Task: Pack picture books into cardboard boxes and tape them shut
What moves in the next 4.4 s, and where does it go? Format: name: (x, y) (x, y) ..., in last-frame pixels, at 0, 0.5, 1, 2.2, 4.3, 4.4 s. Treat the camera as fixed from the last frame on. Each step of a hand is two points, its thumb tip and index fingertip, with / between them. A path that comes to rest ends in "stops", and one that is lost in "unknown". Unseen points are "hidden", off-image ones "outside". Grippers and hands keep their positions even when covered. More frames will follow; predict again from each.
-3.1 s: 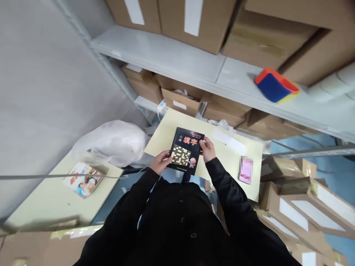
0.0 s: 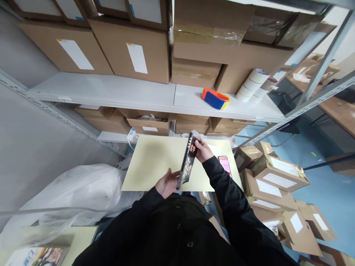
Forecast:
black crossword book: (187, 160) (180, 159) (176, 155) (146, 148) stops
orange and blue tape dispenser: (215, 99) (215, 99) (215, 99) hidden (217, 102) (217, 112)
left hand: (171, 170)/(181, 175) (167, 170)/(169, 165) (164, 166)/(165, 161) (137, 159)/(138, 152) (217, 108)/(209, 103) (216, 121)/(210, 114)
right hand: (196, 141)/(195, 140) (194, 146)/(194, 140) (186, 169)/(186, 158) (154, 155)/(153, 151) (224, 104)/(226, 104) unknown

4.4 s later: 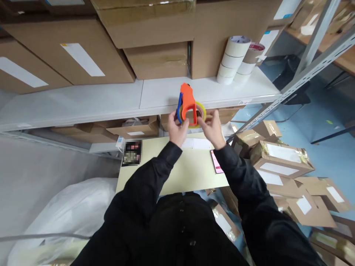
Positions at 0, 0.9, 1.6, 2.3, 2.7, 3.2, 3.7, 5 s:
orange and blue tape dispenser: (189, 107) (195, 163) stops
translucent white foam sheet: hidden hidden hidden hidden hidden hidden (62, 239) outside
left hand: (188, 119)/(180, 111) (196, 173)/(189, 164) (179, 189)/(176, 184) (122, 227)/(119, 220) (80, 242)/(78, 236) unknown

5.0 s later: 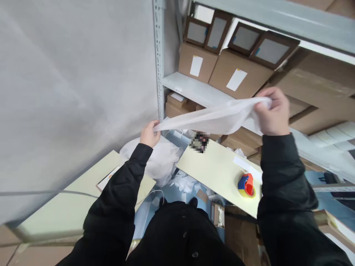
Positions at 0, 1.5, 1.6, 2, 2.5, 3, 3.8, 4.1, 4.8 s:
black crossword book: (200, 142) (200, 142) (200, 142) (200, 142) (200, 142) (200, 142) (203, 136) (214, 138) (222, 179)
translucent white foam sheet: (214, 118) (208, 169) (208, 169) (204, 170) (200, 170) stops
right hand: (258, 103)/(253, 99) (235, 182)/(243, 174) (236, 181)/(243, 172) (223, 184)/(225, 179) (223, 187)/(226, 180) (212, 162)/(214, 158) (206, 145)/(208, 142) (218, 144)/(217, 144) (226, 188)/(227, 186)

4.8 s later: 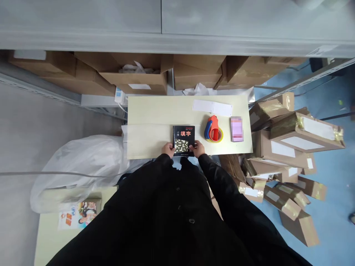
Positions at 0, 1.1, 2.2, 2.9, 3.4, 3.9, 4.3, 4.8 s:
black crossword book: (184, 140) (183, 138) (174, 136) (182, 136) (167, 137) (165, 135) (166, 138) (147, 119)
translucent white foam sheet: (158, 141) (160, 141) (162, 136) (174, 136) (165, 135) (166, 135) (166, 138) (148, 119)
left hand: (174, 149)/(173, 148) (184, 153)/(184, 142) (160, 139)/(157, 132) (176, 144)/(175, 139) (161, 137)/(165, 138) (159, 141)/(156, 139) (162, 154)/(157, 145) (143, 134)/(141, 127)
right hand: (190, 147)/(191, 144) (191, 143)/(195, 142) (176, 148)/(173, 141) (189, 141)/(191, 139) (165, 144)/(170, 140) (161, 147)/(162, 142) (176, 151)/(178, 143) unknown

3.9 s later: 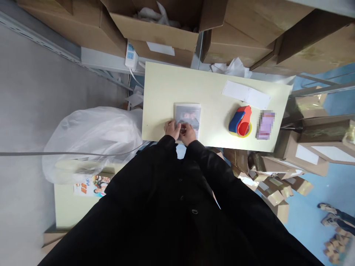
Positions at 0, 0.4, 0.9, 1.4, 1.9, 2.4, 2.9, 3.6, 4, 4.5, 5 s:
black crossword book: (187, 120) (187, 122) (168, 96) (161, 83) stops
translucent white foam sheet: (187, 120) (187, 122) (168, 97) (161, 83) stops
cardboard box with white labels and yellow tape: hidden hidden hidden hidden hidden (123, 238) (123, 238) (123, 238) (129, 239) (128, 241) (126, 260)
left hand: (179, 125)/(175, 122) (180, 139)/(174, 128) (160, 114)/(158, 104) (152, 103)/(150, 92) (161, 133)/(161, 128) (165, 156)/(162, 150) (159, 201)/(154, 197) (156, 234)/(155, 227) (164, 229)/(170, 227) (169, 223)/(166, 224) unknown
right hand: (181, 132)/(183, 126) (195, 139)/(197, 130) unknown

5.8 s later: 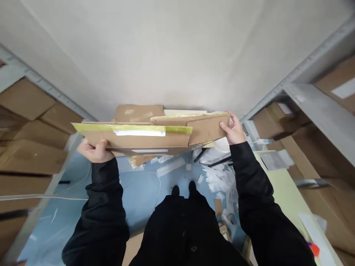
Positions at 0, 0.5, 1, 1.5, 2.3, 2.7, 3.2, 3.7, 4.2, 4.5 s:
cardboard box with white labels and yellow tape: (158, 135) (243, 139) (312, 175) (320, 170) (328, 186) outside outside (345, 197) outside (345, 204)
left hand: (106, 138)/(100, 143) (216, 129)/(209, 103) unknown
right hand: (220, 124)/(226, 113) (302, 172)/(311, 170) outside outside outside outside outside outside outside outside

